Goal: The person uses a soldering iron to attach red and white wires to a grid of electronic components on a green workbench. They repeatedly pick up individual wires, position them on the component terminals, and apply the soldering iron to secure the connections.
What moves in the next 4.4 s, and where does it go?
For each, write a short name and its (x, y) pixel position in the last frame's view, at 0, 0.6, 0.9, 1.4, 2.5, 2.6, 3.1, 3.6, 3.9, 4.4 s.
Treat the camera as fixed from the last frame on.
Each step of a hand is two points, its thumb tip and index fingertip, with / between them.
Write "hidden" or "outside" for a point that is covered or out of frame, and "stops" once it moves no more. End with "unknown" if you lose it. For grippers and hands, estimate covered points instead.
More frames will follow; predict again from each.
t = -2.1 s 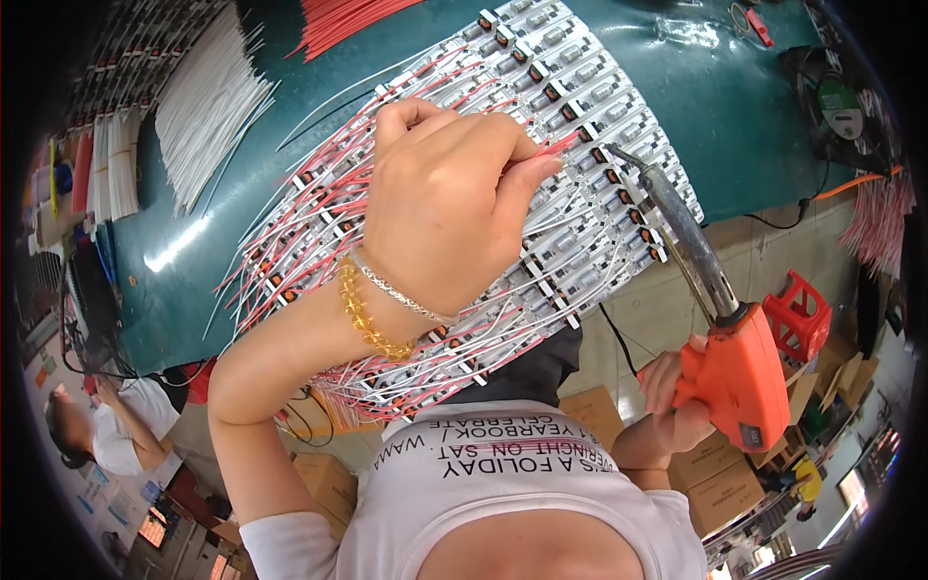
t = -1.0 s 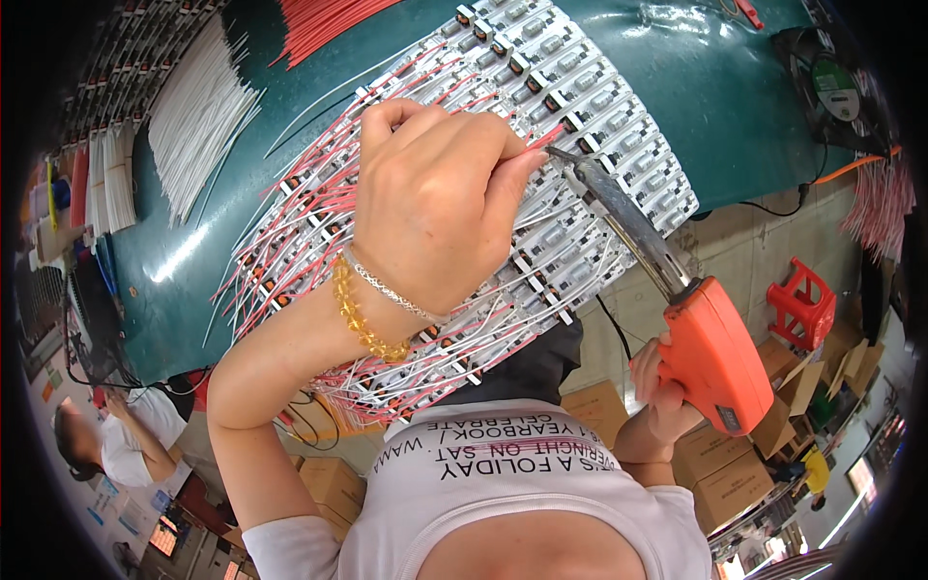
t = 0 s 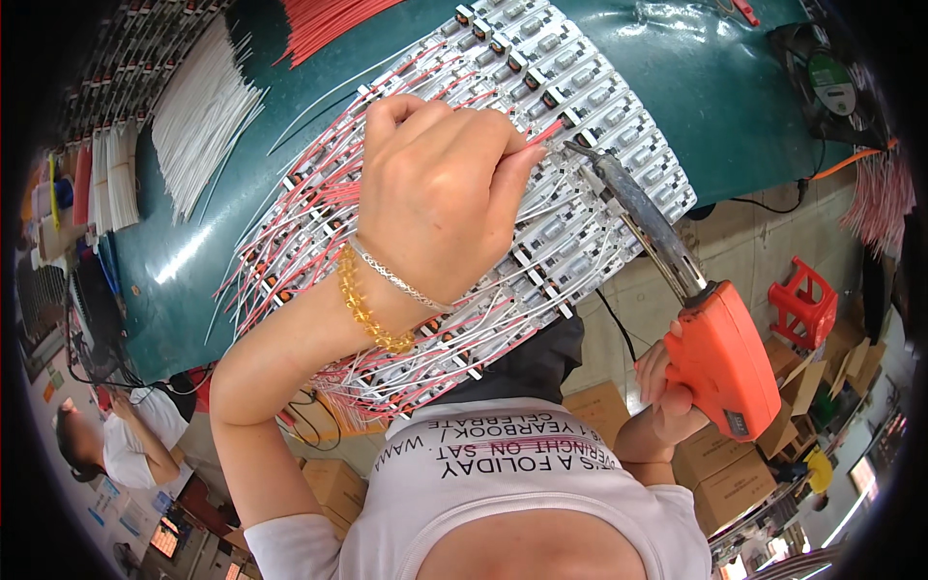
orange soldering gun: (718, 345) (726, 359) (717, 352) (722, 356) (735, 373) (733, 378) (721, 374) (739, 381) (729, 388) (726, 386)
small bunch of red wires: (538, 139) (545, 164) (547, 165) (549, 165) (569, 186) (564, 180) (564, 183) (578, 185) (576, 201) (577, 203)
left hand: (527, 153)/(516, 158) (522, 178)/(510, 177) (527, 177)/(514, 175) (526, 175)/(517, 174) (539, 190)/(534, 190) (543, 191)/(538, 191) (544, 192)/(541, 197) (549, 201)/(548, 202) (557, 209)/(551, 214) (558, 208)/(552, 217)
right hand: (676, 402)/(679, 309) (687, 417)/(679, 322) (671, 412)/(668, 341) (676, 413)/(685, 323) (694, 427)/(695, 332) (690, 429)/(694, 335) (664, 429)/(672, 368) (697, 437)/(694, 343) (686, 438)/(691, 349) (676, 437)/(676, 377)

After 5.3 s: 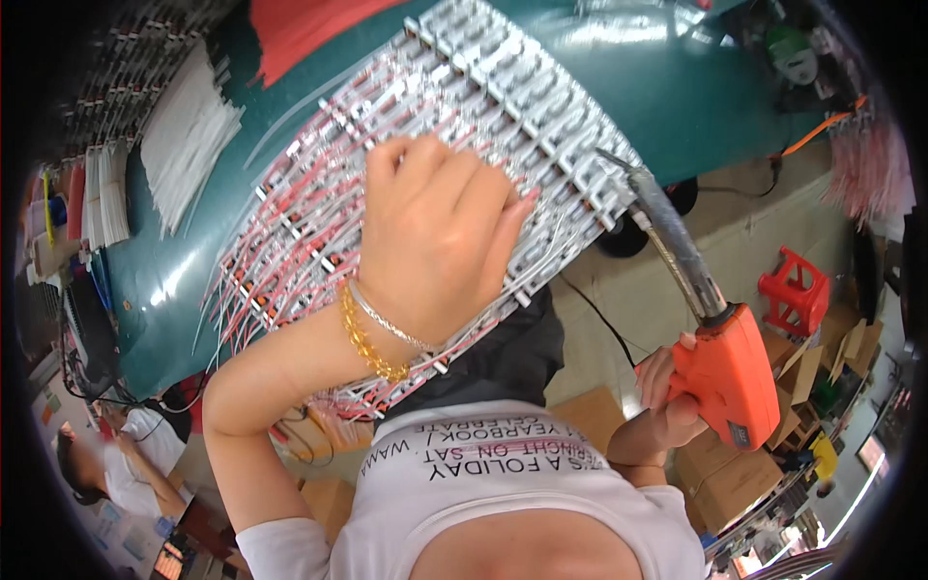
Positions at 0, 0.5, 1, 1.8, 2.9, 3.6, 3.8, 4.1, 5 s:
orange soldering gun: (729, 362) (803, 84) (724, 389) (708, 384) (709, 388) (733, 359) (734, 348) (731, 355) (717, 409)
small bunch of red wires: (528, 196) (516, 181) (555, 212) (553, 212) (567, 227) hidden hidden hidden hidden
single red wire: hidden hidden hidden hidden hidden hidden hidden outside (570, 245)
left hand: (516, 203)/(504, 210) (510, 193)/(499, 196) (536, 218)/(531, 219) (534, 218)/(529, 220) (545, 232)/(544, 240) (476, 87)/(473, 72) outside outside (546, 264)/(546, 267)
right hand: (688, 419)/(695, 314) (775, 127)/(756, 114) (697, 441)/(678, 353) (668, 431)/(659, 386) (670, 431)/(667, 380) (699, 413)/(692, 325) (697, 398)/(690, 316) (698, 405)/(688, 323) (681, 455)/(681, 367)

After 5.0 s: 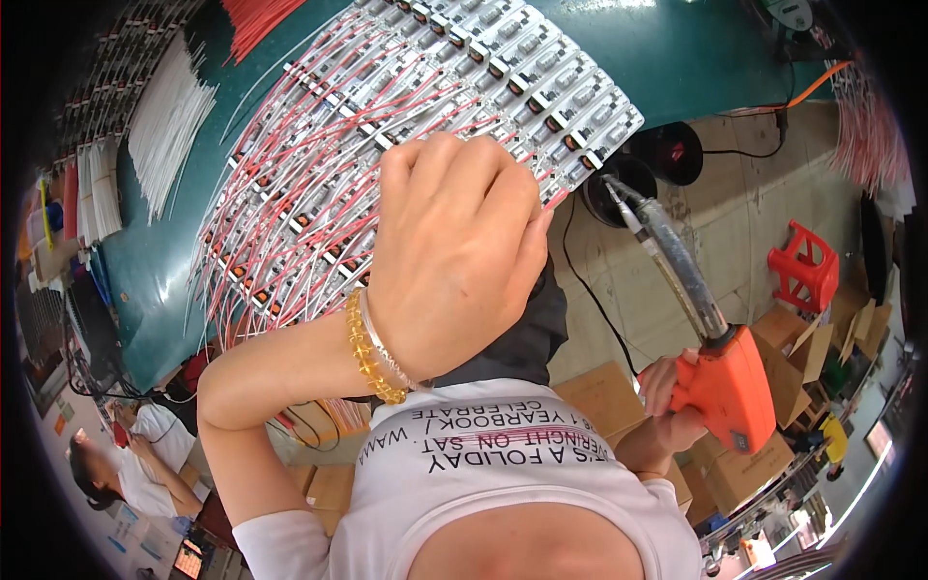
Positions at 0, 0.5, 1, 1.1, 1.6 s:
orange soldering gun: (728, 378) (710, 372) (714, 373) (718, 371) (740, 338)
single red wire: (555, 200) (555, 196) (554, 195) (552, 195) (499, 233)
left hand: (523, 216)/(521, 217) (526, 212)/(519, 215) (528, 209)/(520, 216) (526, 211)/(519, 215) (281, 2)/(270, 10)
right hand: (690, 430)/(687, 333) (671, 419)/(672, 363) (676, 426)/(670, 336) (679, 424)/(673, 333) (704, 400)/(691, 298)

